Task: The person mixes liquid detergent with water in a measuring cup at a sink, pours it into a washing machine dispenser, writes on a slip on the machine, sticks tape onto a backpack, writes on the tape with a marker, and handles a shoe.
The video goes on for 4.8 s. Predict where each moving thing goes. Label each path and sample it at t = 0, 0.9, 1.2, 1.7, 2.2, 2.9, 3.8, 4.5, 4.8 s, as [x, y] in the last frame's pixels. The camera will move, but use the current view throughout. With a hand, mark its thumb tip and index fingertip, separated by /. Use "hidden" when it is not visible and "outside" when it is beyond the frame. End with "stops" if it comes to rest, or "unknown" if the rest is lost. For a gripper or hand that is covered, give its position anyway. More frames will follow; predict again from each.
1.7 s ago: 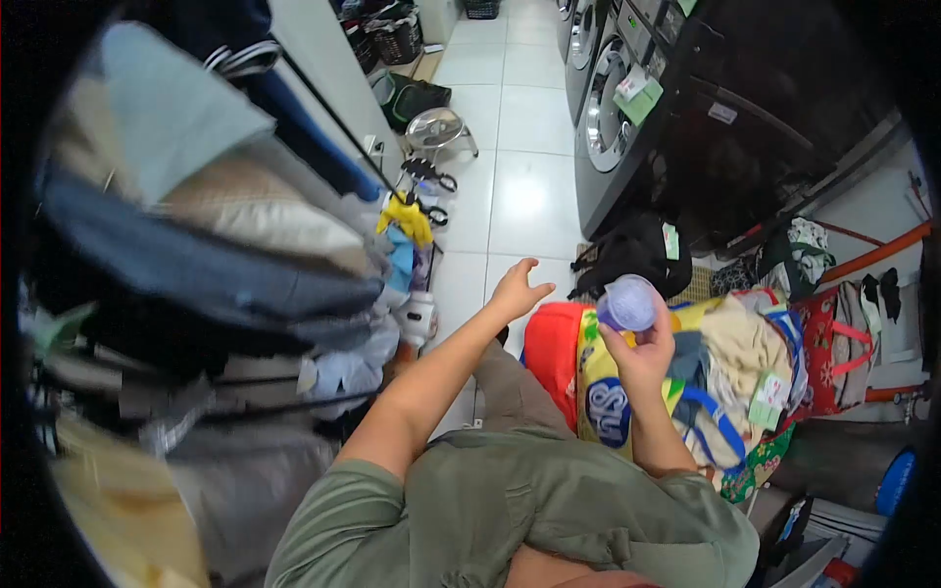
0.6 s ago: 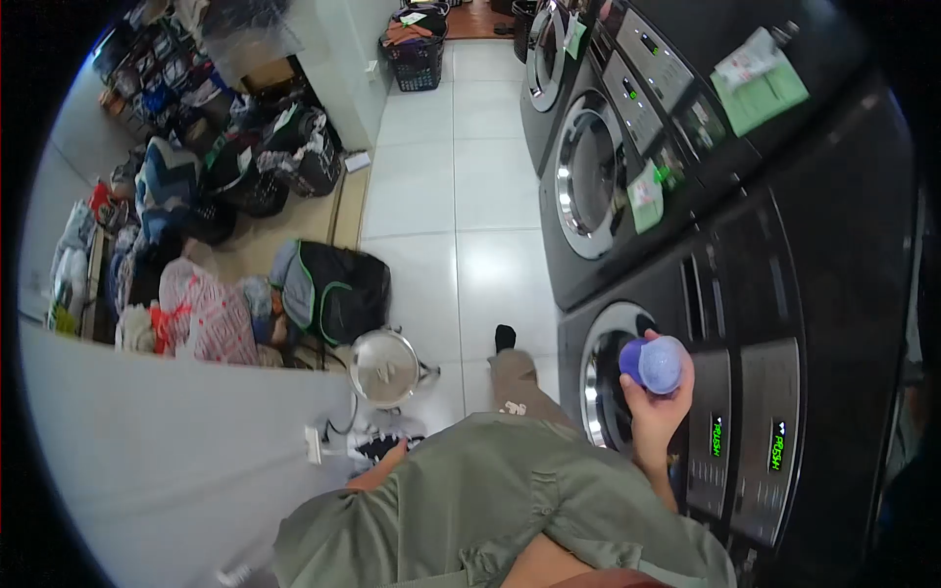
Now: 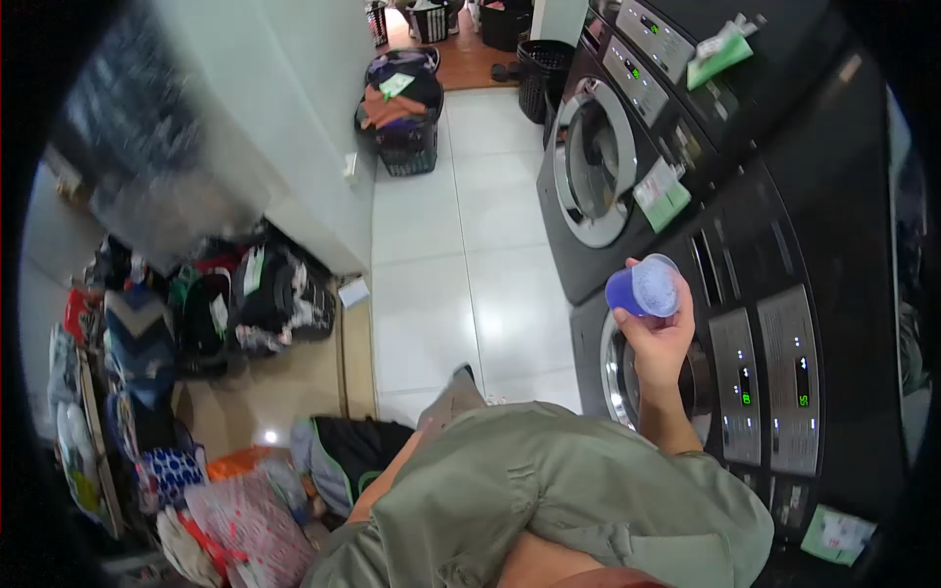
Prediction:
clear plastic measuring cup: [645, 288] [577, 23] [578, 3] [580, 8] [580, 19] [575, 20] [571, 7] [563, 9] [567, 15]
washing machine detergent drawer: [594, 32] outside [573, 11] [546, 16] stops
left hand: [436, 439]/[435, 450] [582, 31]/[589, 31] [574, 38]/[580, 39] [520, 25]/[524, 28] [520, 14]/[523, 12] [526, 11]/[532, 7] [526, 11]/[532, 6] [525, 11]/[536, 4] [525, 8]/outside
right hand: [615, 316]/[654, 267] [561, 23]/[589, 23] [564, 2]/[586, 4] [568, 7]/[587, 10] [567, 19]/[588, 20] [563, 20]/[584, 23] [562, 5]/[581, 10] [558, 5]/[573, 13] [561, 12]/[576, 21]

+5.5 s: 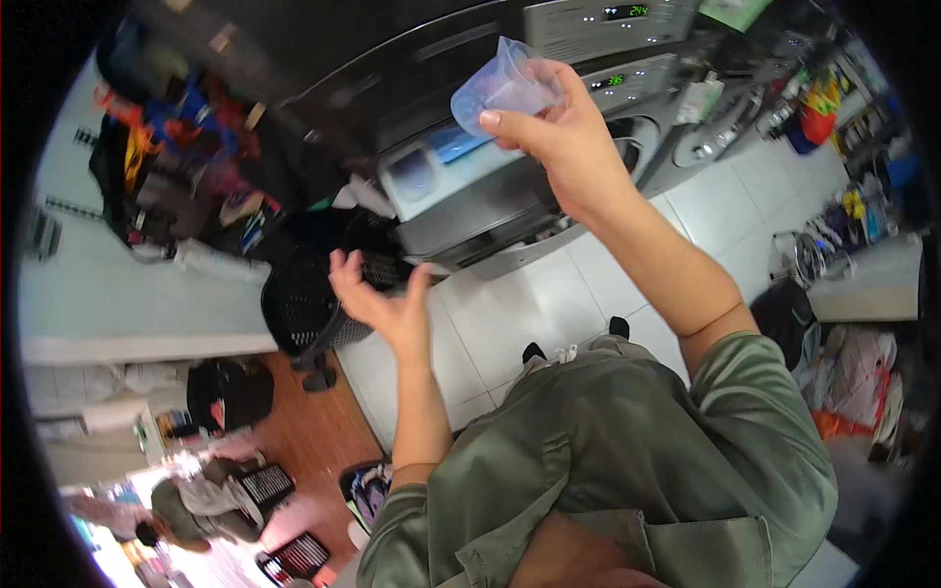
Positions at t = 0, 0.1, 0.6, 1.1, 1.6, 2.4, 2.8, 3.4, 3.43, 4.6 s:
clear plastic measuring cup: [498, 93] [612, 102] [851, 244] [862, 216] [870, 206] [872, 100] hidden [852, 61] [852, 61] hidden
washing machine detergent drawer: [473, 206] [473, 206] [327, 206] hidden hidden hidden hidden hidden hidden hidden
left hand: [427, 264]/[359, 253] [412, 235]/[348, 229] [363, 191]/[349, 213] [722, 189]/[711, 184] [824, 155]/[818, 151] [818, 107]/[815, 109] [826, 107]/[824, 111] [850, 125]/[849, 130] [852, 128]/[851, 133] [846, 184]/[845, 191]
right hand: [485, 128]/[517, 79] [603, 132]/[623, 85] [845, 245]/[854, 239] [857, 214]/[864, 217] [869, 201]/[873, 209] [869, 98]/[873, 101] unknown

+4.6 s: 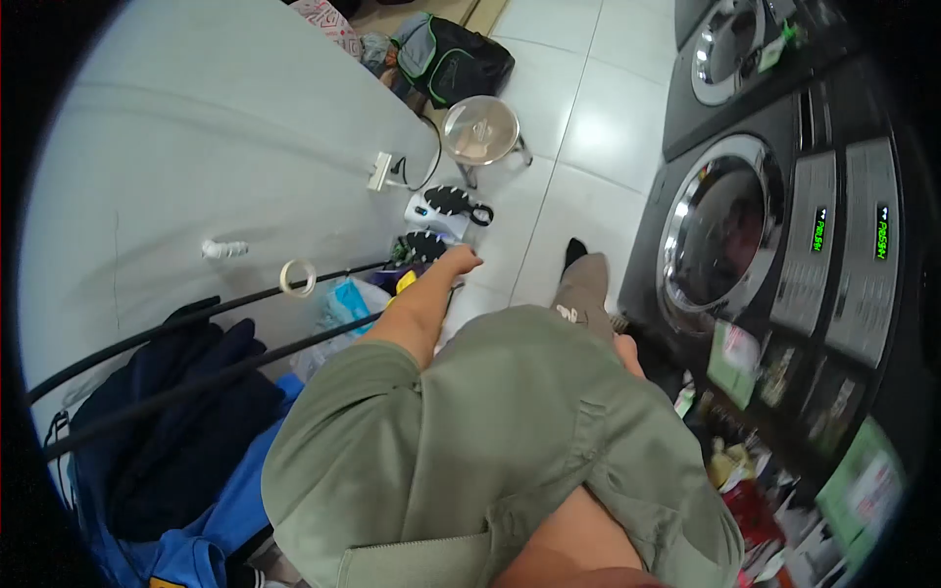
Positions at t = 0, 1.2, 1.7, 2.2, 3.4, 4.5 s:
left hand: [482, 263]/[473, 258] outside outside outside outside outside
right hand: [610, 332]/[611, 342] outside/[641, 3] outside outside outside outside

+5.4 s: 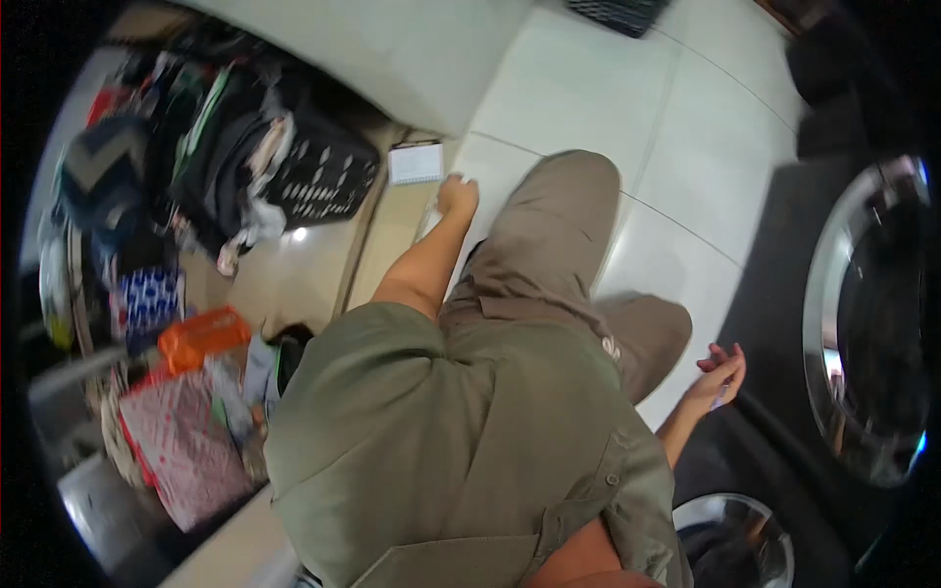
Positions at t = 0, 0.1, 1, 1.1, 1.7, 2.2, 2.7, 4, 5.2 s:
purple pen: [720, 394] [733, 334] [640, 336] [647, 420] outside outside [324, 515] [308, 489] hidden
small spiral notepad with marker: [416, 162] [416, 162] [505, 159] [613, 174] outside outside [316, 517] [310, 502] hidden
round metal stool: [385, 522] [385, 522] [385, 522] [385, 522] [385, 522] [385, 522] [380, 518] [447, 507] hidden
black backpack with green trim: [287, 360] [287, 360] [287, 360] [287, 360] [287, 360] [287, 360] [287, 360] [287, 360] [317, 499]
left hand: [477, 183]/[466, 177] [422, 211]/[416, 214] [499, 147]/[496, 129] [591, 156]/[593, 142] outside outside [362, 537]/[357, 534] [429, 532]/[429, 530] [305, 513]/[295, 503]
right hand: [738, 357]/[731, 345] [740, 291]/[730, 282] [653, 326]/[654, 329] [664, 408]/[664, 408] outside outside [317, 515]/[311, 506] [296, 490]/[299, 482] [288, 468]/[277, 461]

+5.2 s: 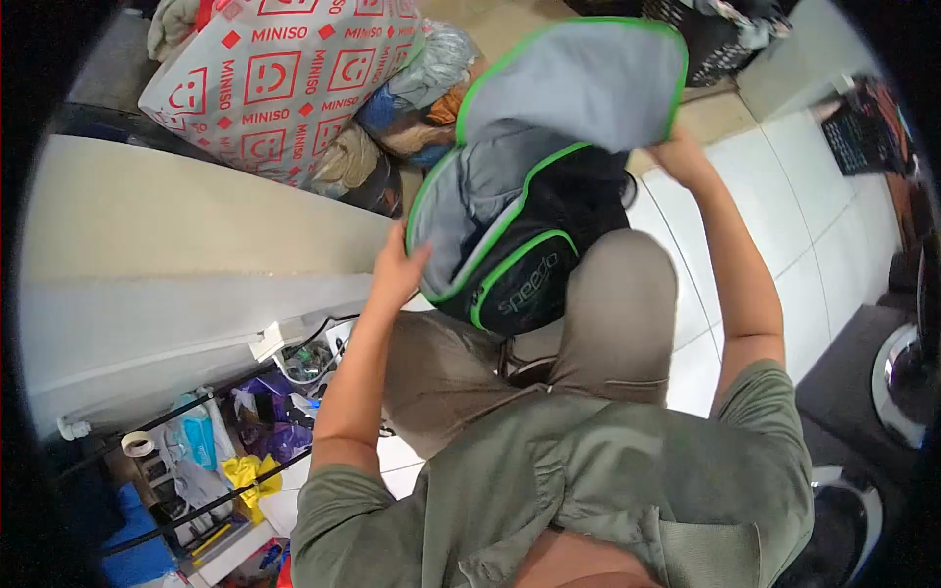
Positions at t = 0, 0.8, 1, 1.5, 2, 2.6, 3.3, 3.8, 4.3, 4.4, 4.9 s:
black backpack with green trim: [522, 228] [521, 285] [518, 286] [515, 264] [525, 249] [528, 230] [512, 205] [517, 198] [555, 189] [555, 192] [551, 205]
left hand: [430, 246]/[418, 224] [620, 259]/[625, 191] [599, 243]/[627, 195] [603, 197]/[623, 186] [592, 162]/[616, 161] [589, 143]/[593, 149] [597, 275]/[593, 300] [582, 291]/[571, 295] [471, 296]/[460, 295] [486, 313]/[476, 311] [400, 203]/[393, 201]
right hand: [630, 134]/[619, 114] [603, 343]/[596, 333] [635, 267]/[640, 250] [618, 208]/[619, 211] [610, 250]/[608, 247] [605, 280]/[601, 274] [591, 305]/[596, 302] [589, 238]/[606, 261] [616, 220]/[628, 227] [569, 260]/[591, 239] [532, 350]/[533, 347]

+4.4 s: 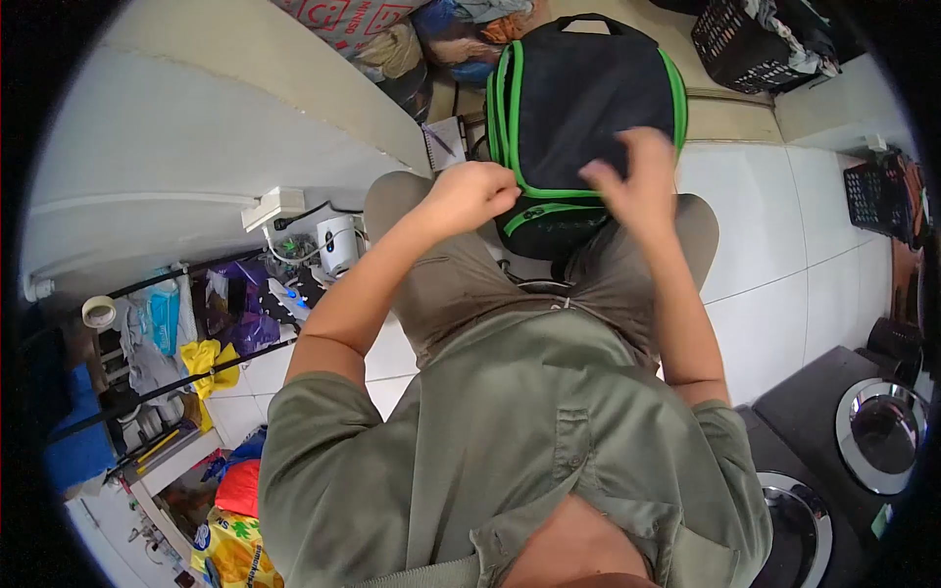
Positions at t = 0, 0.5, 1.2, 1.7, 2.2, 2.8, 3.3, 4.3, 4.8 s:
black backpack with green trim: [585, 129] [577, 141] [515, 113] stops
roll of masking tape: [99, 312] [99, 312] [99, 312] [99, 312] [97, 314] [338, 269] [496, 203] [525, 171] [505, 0]
left hand: [514, 193]/[503, 191] [456, 74]/[448, 72] [331, 280]/[324, 273] [352, 222]/[367, 241] [117, 304]/[109, 326] [304, 289]/[305, 280] [431, 185]/[462, 184] [472, 160]/[482, 166] [439, 15]/[437, 19]
right hand: [605, 164]/[628, 151] [552, 239]/[553, 236] [498, 208]/[505, 184] [555, 162]/[571, 131] [578, 161]/[588, 131] [415, 263]/[393, 186] [525, 211]/[519, 192] [561, 179]/[552, 159] outside

